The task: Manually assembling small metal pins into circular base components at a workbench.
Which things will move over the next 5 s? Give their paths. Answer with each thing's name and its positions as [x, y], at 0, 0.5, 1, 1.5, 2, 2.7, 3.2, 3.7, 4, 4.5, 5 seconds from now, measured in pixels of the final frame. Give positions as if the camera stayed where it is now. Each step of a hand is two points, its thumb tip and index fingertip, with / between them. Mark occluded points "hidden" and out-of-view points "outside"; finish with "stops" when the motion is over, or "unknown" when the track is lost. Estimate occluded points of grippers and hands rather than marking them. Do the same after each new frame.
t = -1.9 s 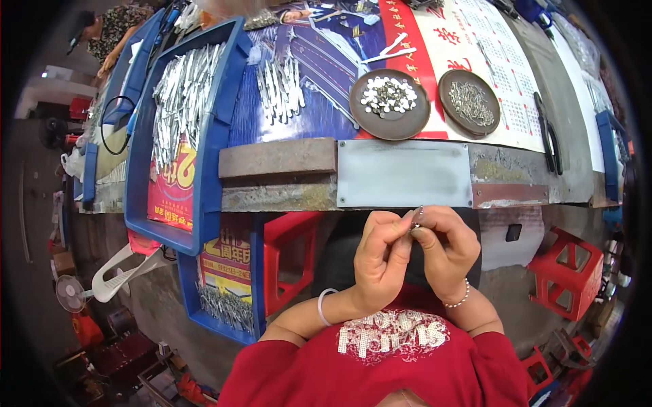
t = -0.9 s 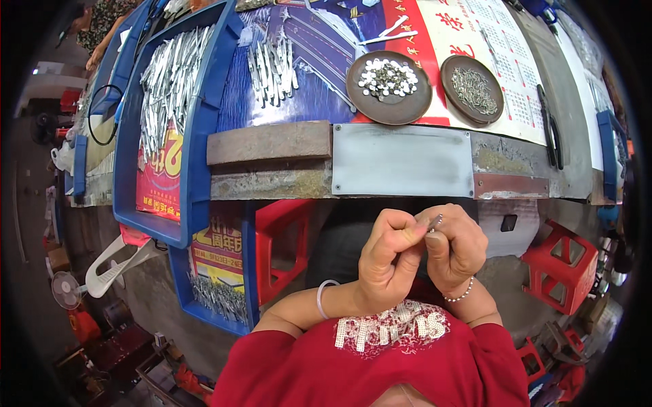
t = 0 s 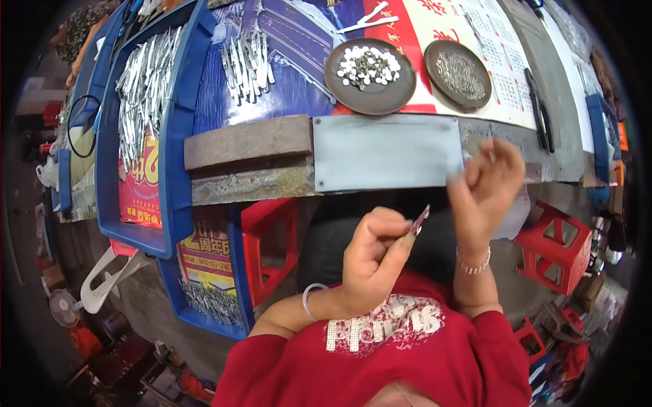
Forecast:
flat silver metal strip with pin and round cap: [418, 224] [412, 207] [412, 231] [410, 225] [410, 238] [409, 236] [417, 228] [421, 230] [415, 225] [423, 241] hidden
left hand: [412, 242]/[408, 228] [399, 237]/[401, 219] [397, 250]/[394, 242] [394, 243]/[395, 232] [394, 247]/[395, 238] [400, 240]/[399, 230] [399, 242]/[403, 225] [408, 247]/[407, 235] [402, 236]/[412, 232] [415, 242]/[426, 243] [293, 45]/[287, 41]
right hand: [448, 173]/[493, 142] [402, 233]/[441, 187] [444, 178]/[485, 144] [389, 250]/[452, 184] [387, 250]/[400, 238] [397, 250]/[467, 183] [401, 229]/[417, 233] [429, 200]/[451, 163] [474, 193]/[471, 165] [428, 216]/[440, 229] [461, 363]/[463, 337]

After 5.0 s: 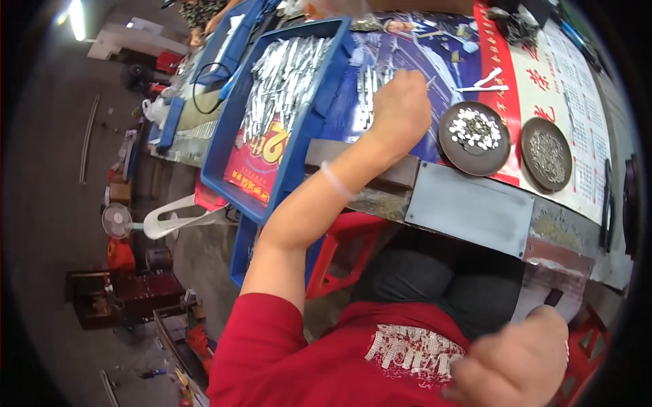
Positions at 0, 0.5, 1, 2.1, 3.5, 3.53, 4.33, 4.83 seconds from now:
flat silver metal strip: [488, 78] [488, 78] [496, 77] [462, 393] [473, 264] [474, 263] [466, 276] [466, 294]
left hand: [423, 91]/[418, 86] [444, 67]/[442, 59] [500, 75]/[486, 72] outside/[482, 406] [472, 268]/[472, 279] [473, 269]/[472, 280] [458, 285]/[461, 290] [460, 306]/[464, 308]
right hand: [454, 393]/[468, 363] [446, 392]/[433, 369] [533, 339]/[549, 309] [559, 140]/[563, 142] [484, 254]/[486, 248] [485, 255]/[490, 246] [472, 266]/[476, 270] [465, 287]/[465, 280]

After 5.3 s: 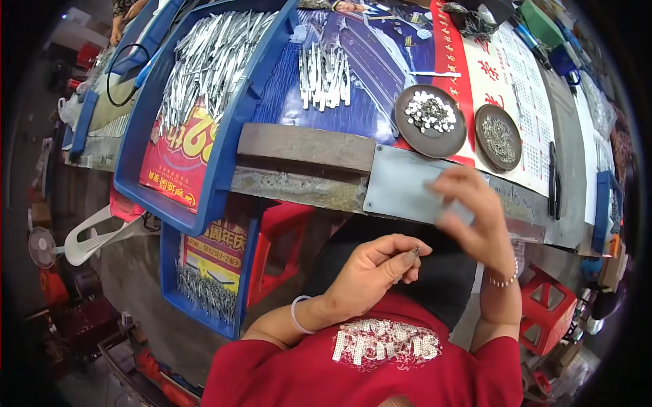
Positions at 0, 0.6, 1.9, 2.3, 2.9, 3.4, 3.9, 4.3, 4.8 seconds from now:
flat silver metal strip: [413, 254] [405, 250] [433, 255] [432, 246] [443, 259] [449, 255] [451, 260] [447, 269] [405, 248]
left hand: [411, 256]/[422, 251] [411, 251]/[421, 243] [423, 261]/[438, 240] [419, 257]/[430, 236] [429, 269]/[441, 251] [433, 268]/[444, 251] [438, 276]/[452, 257] [433, 278]/[448, 261] [397, 253]/[395, 240]
right hand: [436, 221]/[433, 190] [431, 154]/[434, 138] [433, 256]/[441, 249] [430, 249]/[433, 243] [435, 259]/[443, 253] [438, 254]/[447, 252] [439, 258]/[448, 260] [482, 226]/[499, 218] [420, 267]/[445, 220]

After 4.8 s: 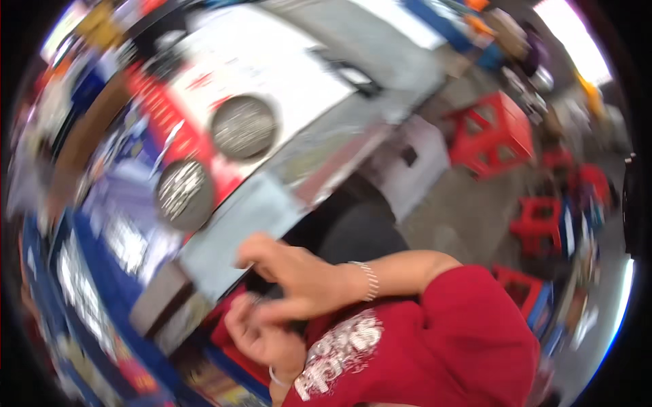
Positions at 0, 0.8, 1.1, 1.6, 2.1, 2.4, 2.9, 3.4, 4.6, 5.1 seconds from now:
flat silver metal strip: [255, 302] [271, 296] [278, 294] [301, 281] [294, 262] [306, 93] [255, 65] [249, 67] stops
flat silver metal strip: [168, 142] [168, 142] [168, 142] [168, 142] [168, 142] [168, 142] [175, 138] hidden [299, 317] [282, 298]
left hand: [257, 308]/[248, 301] [264, 304]/[256, 299] [286, 299]/[271, 296] [303, 292]/[293, 291] [289, 275]/[279, 271] [228, 215]/[211, 190] [182, 139]/[175, 143] [207, 260]/[205, 251] [290, 309]/[289, 294] [264, 291]/[283, 290]
right hand: [256, 319]/[244, 266] [256, 295]/[275, 286] [269, 306]/[287, 295] [287, 274]/[300, 280] [296, 276]/[283, 264] [297, 70]/[296, 76] [258, 69]/[254, 62] [254, 144]/[251, 137] [263, 104]/[255, 103] [277, 274]/[269, 267]

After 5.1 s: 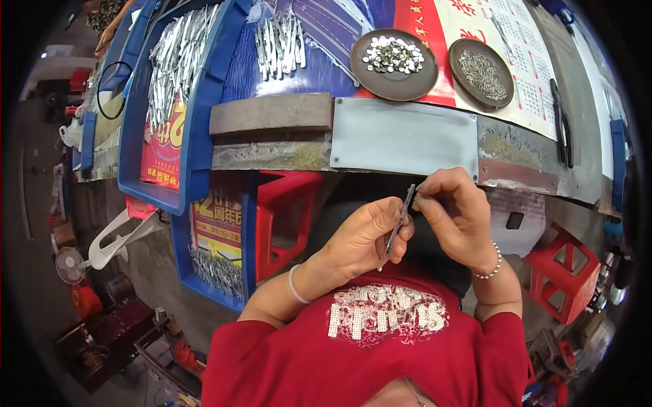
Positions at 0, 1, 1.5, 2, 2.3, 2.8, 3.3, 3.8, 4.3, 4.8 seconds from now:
flat silver metal strip: [399, 222] [388, 221] [390, 224] [395, 237] [392, 225] [360, 211] [350, 208] [379, 210] [376, 207] [369, 204]
left hand: [391, 201]/[403, 215] [377, 195]/[389, 216] [387, 215]/[384, 226] [391, 233]/[394, 238] [381, 230]/[397, 222] [351, 216]/[364, 208] [350, 213]/[357, 206] [372, 217]/[380, 208] [370, 211]/[380, 204] [365, 212]/[373, 205]
right hand: [423, 200]/[426, 188] [404, 211]/[414, 204] [398, 217]/[402, 211] [395, 236]/[396, 228] [406, 201]/[402, 178] [395, 90]/[395, 78] [399, 111]/[406, 97] [437, 100]/[436, 80] [423, 110]/[419, 81] [425, 110]/[419, 91]

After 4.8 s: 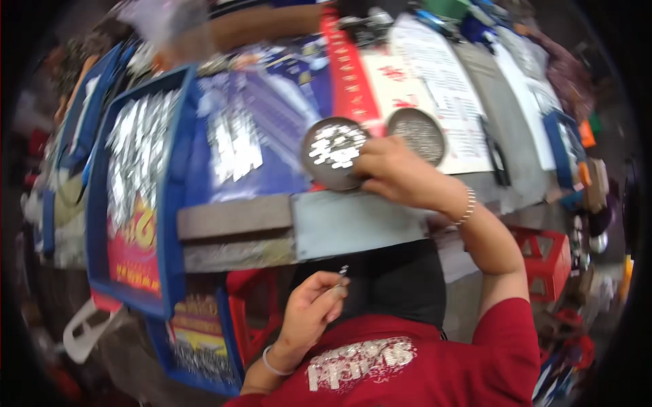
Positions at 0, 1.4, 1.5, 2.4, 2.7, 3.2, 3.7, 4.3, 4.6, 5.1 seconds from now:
flat silver metal strip: [338, 281] [352, 286] [354, 287] [375, 278] [354, 275] [353, 282] [342, 272] [367, 275] [368, 271] [377, 277]
left hand: [338, 290]/[343, 282] [350, 290]/[357, 284] [352, 290]/[359, 284] [373, 286]/[378, 279] [355, 283]/[361, 276] [348, 288]/[355, 281] [341, 281]/[345, 267] [364, 290]/[368, 271] [367, 287]/[367, 270] [373, 292]/[372, 280]
right hand: [372, 187]/[365, 172] [398, 160]/[402, 155] [398, 160]/[401, 155] [325, 381]/[327, 373] [336, 335]/[335, 333] [346, 191]/[338, 187] [363, 280]/[361, 278] [370, 283]/[380, 276] [371, 277]/[375, 268] [375, 284]/[383, 276]

